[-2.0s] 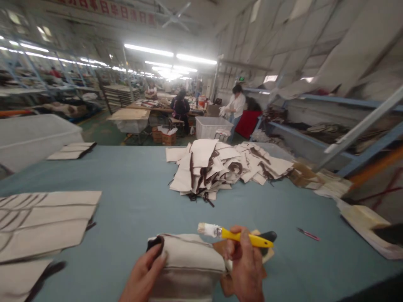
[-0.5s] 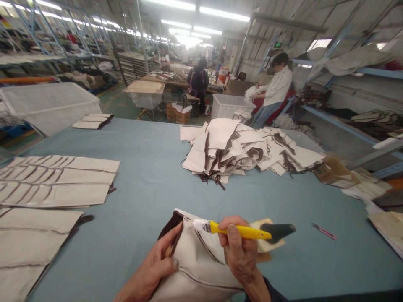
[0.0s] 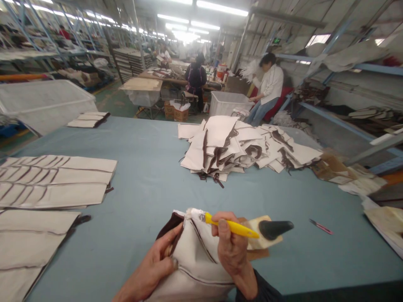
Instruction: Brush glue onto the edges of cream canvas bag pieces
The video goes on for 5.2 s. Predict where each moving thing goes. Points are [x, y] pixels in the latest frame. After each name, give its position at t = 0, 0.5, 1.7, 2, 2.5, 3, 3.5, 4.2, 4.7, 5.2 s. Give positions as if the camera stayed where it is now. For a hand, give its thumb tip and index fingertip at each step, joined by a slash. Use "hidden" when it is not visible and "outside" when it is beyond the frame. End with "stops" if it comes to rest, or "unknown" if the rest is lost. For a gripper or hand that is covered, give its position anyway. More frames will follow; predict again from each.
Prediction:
yellow-handled glue brush: [220, 222] [240, 228] [231, 219] [230, 217] [227, 223] [212, 243] [209, 254] [212, 220] [227, 213] [221, 217]
cream canvas bag piece with brown lining: [194, 262] [173, 226] [181, 230] [181, 234] [187, 243] [189, 244] [190, 236] [192, 243] [197, 246] [199, 255]
left hand: [178, 262]/[187, 224] [175, 257]/[191, 245] [177, 254]/[191, 242] [176, 242]/[184, 222] [177, 242]/[183, 212] [187, 235]/[190, 218] [186, 238]/[188, 218] [188, 239]/[193, 220] [188, 234]/[192, 230] [184, 239]/[189, 226]
right hand: [221, 221]/[211, 224] [248, 219]/[233, 227] unknown

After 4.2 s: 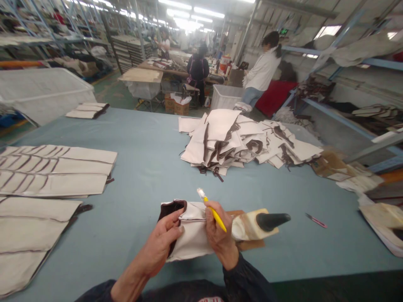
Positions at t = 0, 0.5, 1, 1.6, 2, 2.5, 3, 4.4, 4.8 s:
yellow-handled glue brush: [212, 210] [226, 204] [220, 207] [211, 207] [214, 206] [221, 198] [229, 227] [223, 236] [224, 225]
cream canvas bag piece with brown lining: [191, 231] [196, 234] [198, 242] [195, 241] [195, 242] [200, 231] [188, 230] [193, 222] [200, 232]
left hand: [188, 226]/[192, 209] [188, 222]/[192, 219] [183, 227]/[188, 215] [185, 226]/[190, 222] [185, 228]/[191, 222] [184, 234]/[189, 239] [185, 238]/[187, 242] [193, 233]/[196, 241] [194, 235]/[203, 222]
right hand: [211, 209]/[205, 206] [230, 200]/[219, 204] [223, 201]/[212, 208] [214, 205]/[205, 212] [212, 204]/[204, 206] [220, 195]/[212, 196] [224, 219]/[215, 224] [220, 228]/[210, 237] [225, 221]/[214, 224]

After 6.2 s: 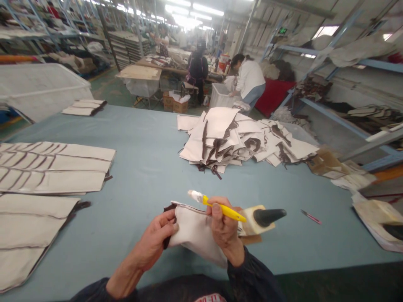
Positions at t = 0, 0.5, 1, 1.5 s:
yellow-handled glue brush: [217, 206] [202, 210] [201, 214] [179, 222]
cream canvas bag piece with brown lining: [194, 231] [186, 227] [180, 225] [177, 216]
left hand: [183, 225]/[191, 215] [176, 220]/[183, 210] [172, 219]/[180, 208] [168, 221]/[175, 210]
right hand: [213, 202]/[206, 201] [202, 209]/[196, 212] [200, 214]/[194, 216] [173, 221]/[168, 226]

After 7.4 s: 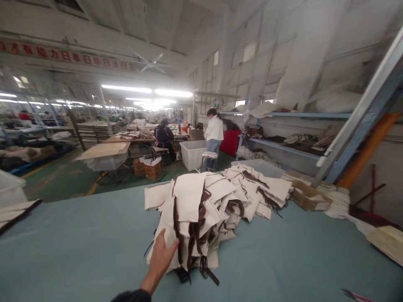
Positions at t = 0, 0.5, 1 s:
cream canvas bag piece with brown lining: [166, 233] outside outside

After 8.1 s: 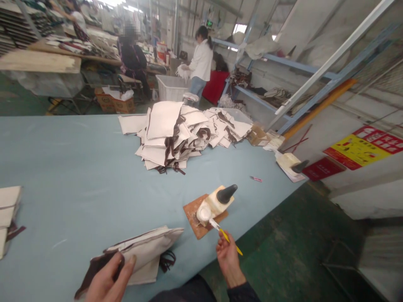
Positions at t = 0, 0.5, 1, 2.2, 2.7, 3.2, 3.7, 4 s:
yellow-handled glue brush: [224, 234] [220, 235] [186, 240] [179, 233] [179, 235] [172, 251] [168, 249] [181, 226]
cream canvas bag piece with brown lining: hidden [137, 259] [134, 269] [125, 250] [128, 247] [131, 249] [131, 249] [123, 249]
right hand: [226, 231]/[224, 231] [226, 230]/[224, 231] [193, 226]/[186, 235] [178, 219]/[177, 232] [176, 224]/[176, 238] [176, 227]/[175, 244] [172, 226]/[171, 242] [183, 212]/[182, 224]

